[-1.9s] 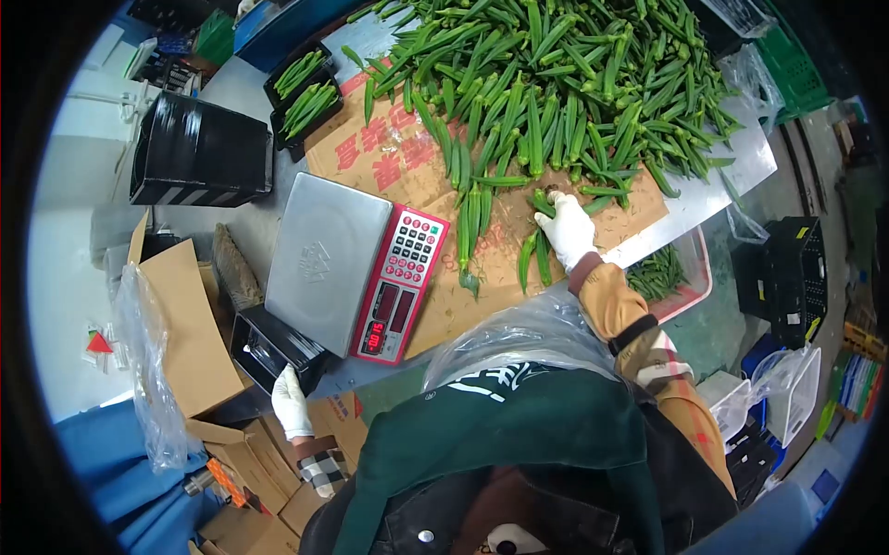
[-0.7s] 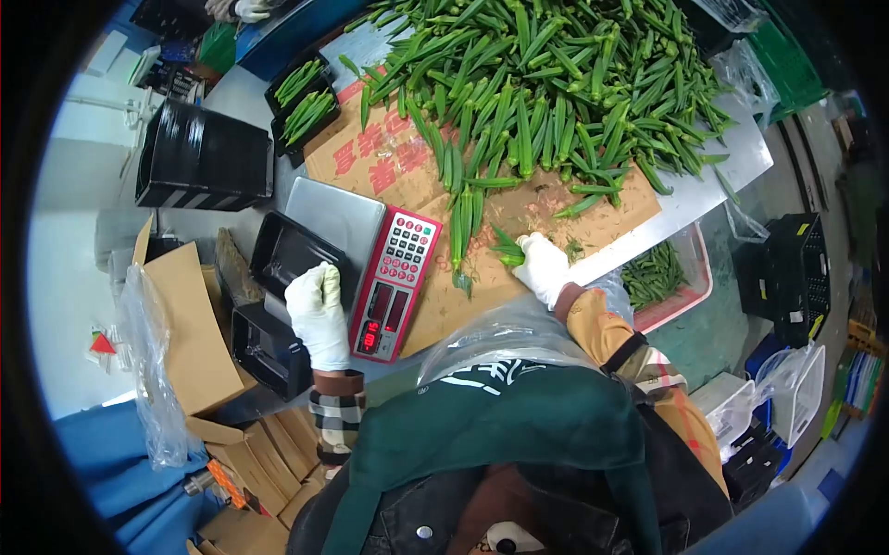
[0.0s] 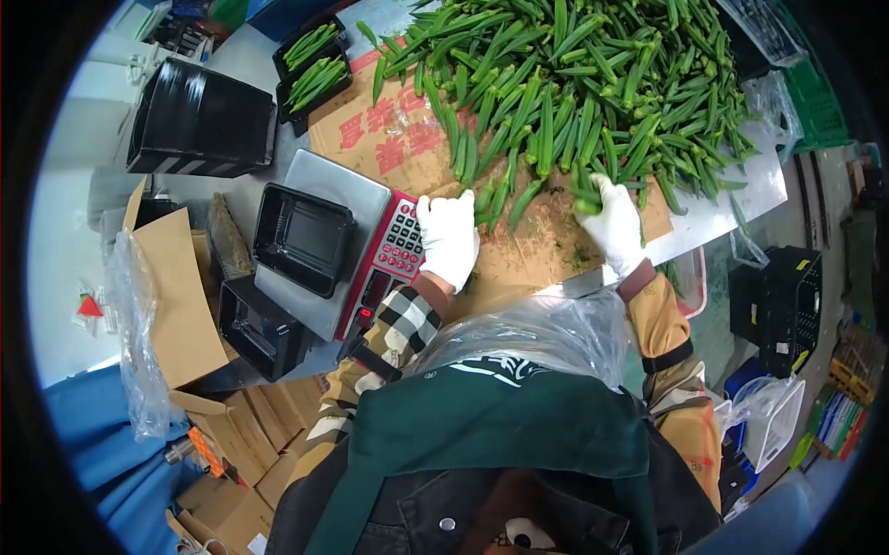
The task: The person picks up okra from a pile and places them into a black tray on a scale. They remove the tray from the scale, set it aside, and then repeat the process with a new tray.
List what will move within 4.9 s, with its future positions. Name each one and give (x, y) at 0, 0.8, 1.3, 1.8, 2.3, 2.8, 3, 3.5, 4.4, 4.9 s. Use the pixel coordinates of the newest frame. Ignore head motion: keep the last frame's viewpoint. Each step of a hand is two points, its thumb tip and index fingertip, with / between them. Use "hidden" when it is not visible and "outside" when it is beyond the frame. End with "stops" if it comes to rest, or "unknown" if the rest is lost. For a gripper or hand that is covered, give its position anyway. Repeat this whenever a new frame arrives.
black plastic tray: (303, 239) (303, 239) (303, 239) (303, 239) (303, 239) (303, 239) (303, 239) (303, 239) (307, 233) (326, 189)
bunch of green okra: (586, 197) (563, 131) (575, 129) (559, 149) (510, 212) (402, 220) (267, 249) (269, 255) (300, 234) (324, 193)
left hand: (470, 224)/(468, 196) (493, 188)/(475, 163) (497, 105)/(485, 87) (547, 136)/(554, 123) (511, 198)/(517, 176) (346, 222)/(422, 171) (226, 260)/(281, 180) (208, 291)/(223, 288) (318, 278)/(304, 263) (295, 250)/(294, 222)
right hand: (581, 208)/(593, 180) (548, 141)/(555, 131) (562, 126)/(559, 126) (570, 158)/(560, 146) (522, 194)/(514, 187) (514, 224)/(475, 202) (550, 216)/(513, 199) (582, 210)/(548, 201) (578, 222)/(550, 217) (562, 211)/(539, 206)

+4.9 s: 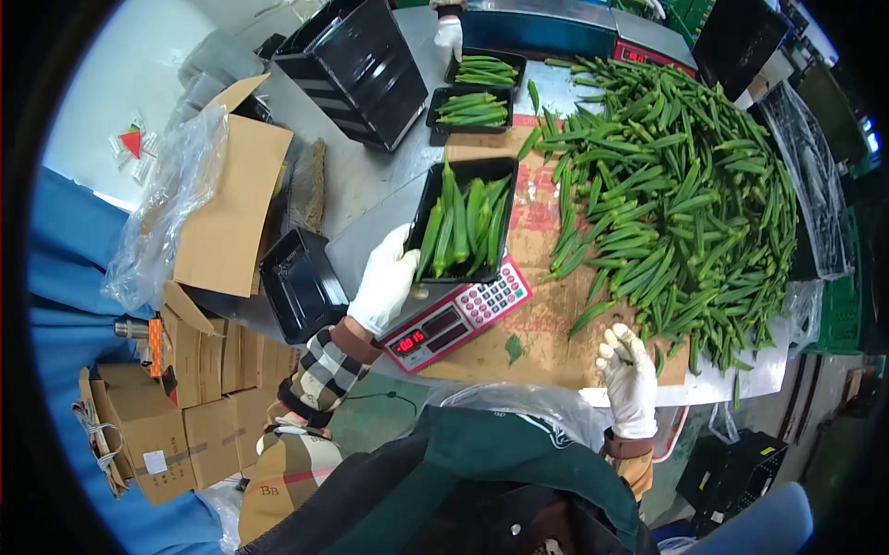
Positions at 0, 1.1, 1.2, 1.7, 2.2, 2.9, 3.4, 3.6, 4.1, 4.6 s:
black plastic tray: (464, 219) (481, 109) (484, 101) (472, 100) stops
black plastic tray: (301, 284) (301, 284) (301, 284) (301, 284) (304, 284) (282, 218) (399, 242) stops
bunch of green okra: (463, 222) (480, 110) (484, 100) (471, 101) stops
bunch of green okra: hidden hidden hidden hidden (666, 370) (666, 370) (656, 349) (657, 347) (754, 380) (710, 313)
handful of green okra: hidden hidden hidden hidden hidden hidden (596, 270) (592, 249) (635, 313) (630, 264)
left hand: (416, 255)/(425, 229) (444, 113)/(443, 109) (451, 104)/(454, 103) (398, 140)/(375, 110) (320, 270)/(334, 296) (312, 275)/(306, 264) (557, 281)/(554, 271) (584, 276)/(582, 259) (650, 370)/(658, 341) (615, 264)/(619, 255)
right hand: (637, 340)/(620, 328) (625, 341)/(610, 333) (629, 340)/(616, 332) (615, 334)/(602, 324) (601, 354)/(591, 342) (653, 378)/(664, 372) (636, 356)/(655, 345) (632, 356)/(642, 348) (735, 398)/(738, 375) (682, 308)/(693, 308)

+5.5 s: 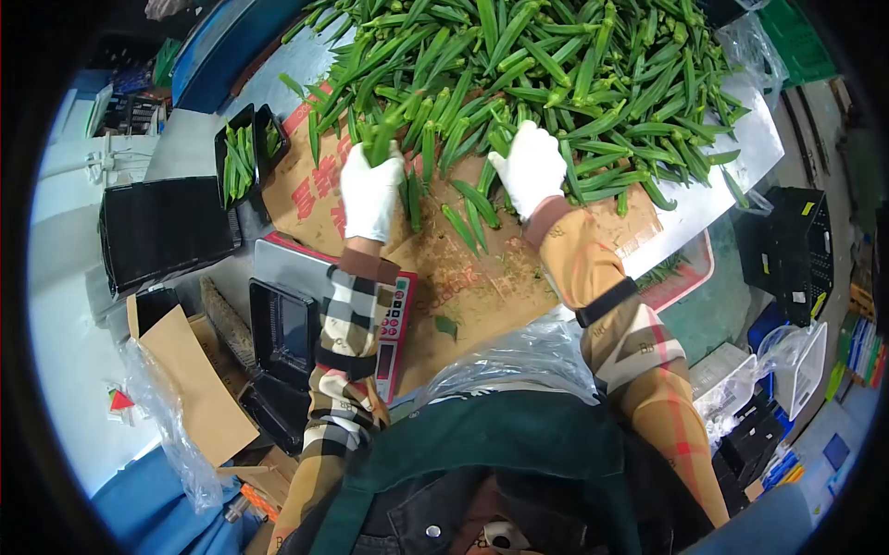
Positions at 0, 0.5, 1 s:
bunch of green okra: (503, 143) (535, 138) (753, 259)
handful of green okra: (378, 139) (435, 136) (543, 181)
left hand: (394, 152)/(390, 148) (444, 150)/(429, 142) (542, 195)/(522, 181)
right hand: (495, 156)/(524, 139) (524, 157)/(547, 131) (749, 268)/(742, 228)

